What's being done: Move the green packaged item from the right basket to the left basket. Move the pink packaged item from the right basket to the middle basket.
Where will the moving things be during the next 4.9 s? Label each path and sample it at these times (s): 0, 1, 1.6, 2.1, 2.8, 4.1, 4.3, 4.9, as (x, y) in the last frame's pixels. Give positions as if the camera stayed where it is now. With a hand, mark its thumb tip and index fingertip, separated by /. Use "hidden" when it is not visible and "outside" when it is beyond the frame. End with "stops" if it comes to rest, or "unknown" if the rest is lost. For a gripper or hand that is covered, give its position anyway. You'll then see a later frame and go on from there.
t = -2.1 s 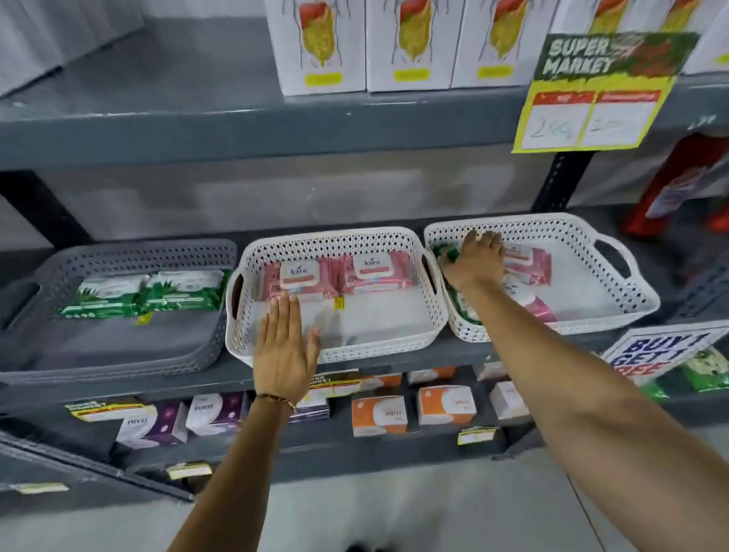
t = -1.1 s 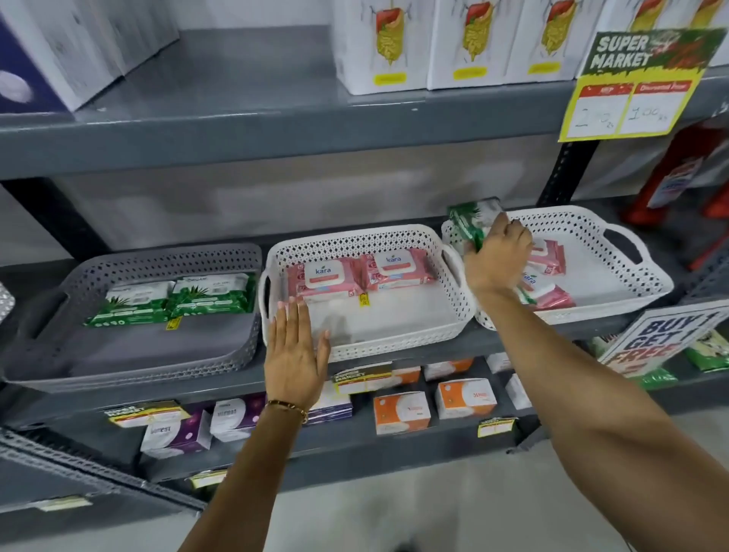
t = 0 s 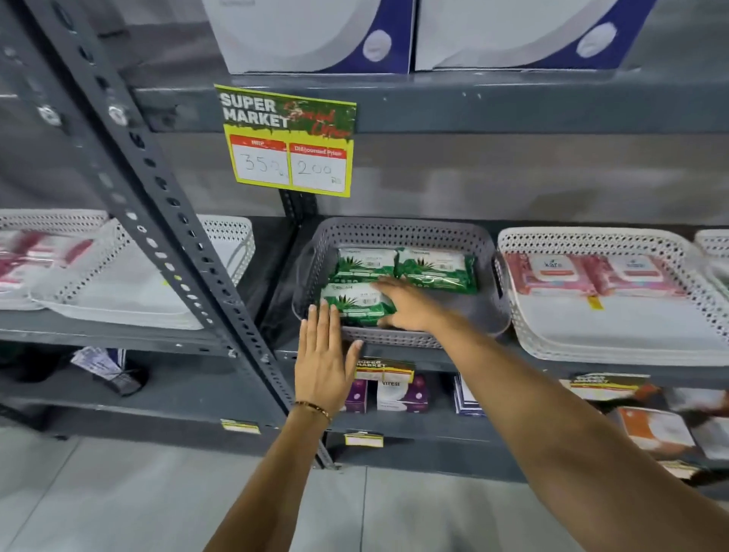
green wipes pack: hidden outside outside outside (453, 285) (448, 304) stops
pink Kara wipes pack: outside outside outside outside outside outside outside (683, 269)
left hand: (357, 334)/(330, 308) (612, 343)/(552, 313) (610, 340)/(551, 307) (591, 340)/(529, 310) (460, 350)/(423, 315) (704, 350)/(629, 326) (700, 349)/(628, 327) (639, 347)/(568, 325)
right hand: (376, 323)/(370, 278) outside outside outside (463, 301)/(452, 256) outside outside (709, 290)/(709, 256)

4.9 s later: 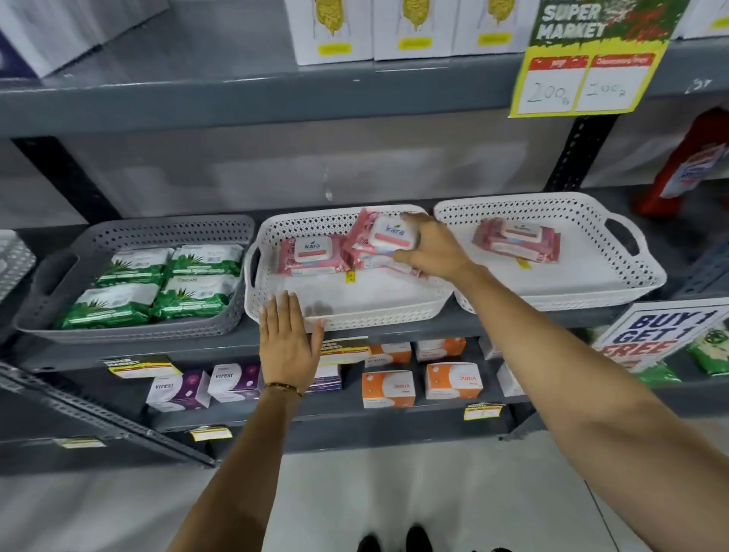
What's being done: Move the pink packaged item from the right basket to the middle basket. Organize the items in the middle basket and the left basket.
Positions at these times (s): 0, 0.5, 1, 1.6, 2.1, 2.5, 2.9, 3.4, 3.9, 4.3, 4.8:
pink Kara wipes pack: (385, 240) (309, 290) (309, 292) (309, 292) (309, 292) (309, 292) (309, 292) (319, 291) (323, 288) stops
pink Kara wipes pack: (517, 239) (517, 239) (517, 239) (514, 235) (510, 234) (473, 206) (387, 268) (386, 283) stops
left hand: (320, 314)/(291, 301) (295, 318)/(264, 298) (392, 308)/(363, 289) (437, 292)/(405, 282) (436, 292)/(405, 282) (411, 302)/(385, 291) (346, 312)/(335, 291) (314, 307)/(315, 276) (316, 299)/(318, 270) (327, 257)/(307, 231) (345, 260)/(326, 236)
right hand: (391, 256)/(401, 226) (313, 306)/(311, 264) (452, 237)/(459, 216) (509, 254)/(528, 218) (516, 249)/(524, 223) (482, 225)/(492, 190) (402, 285)/(397, 246) (389, 304)/(387, 261) (388, 292)/(386, 264) (382, 249)/(395, 224) (368, 258)/(382, 234)

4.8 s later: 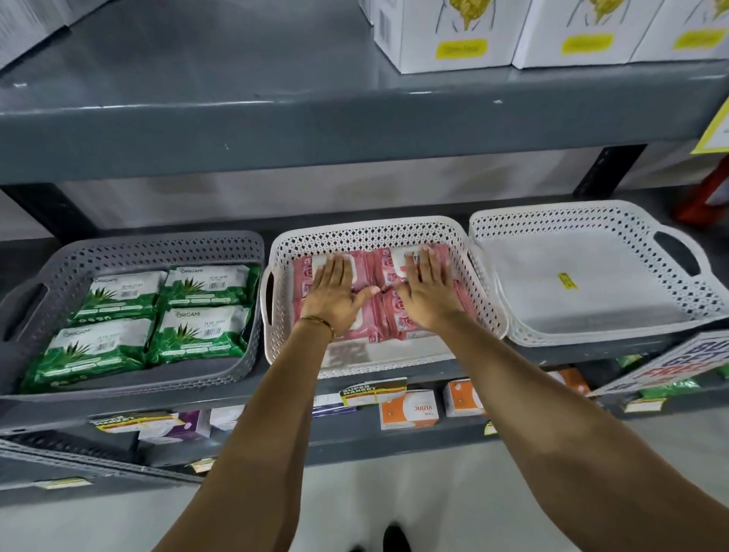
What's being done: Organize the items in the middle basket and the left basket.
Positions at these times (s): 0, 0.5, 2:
left hand: (373, 286)/(346, 255) (325, 269)/(305, 237) (109, 313)/(93, 276)
right hand: (396, 281)/(409, 251) (364, 266)/(382, 242) (160, 308)/(191, 273)

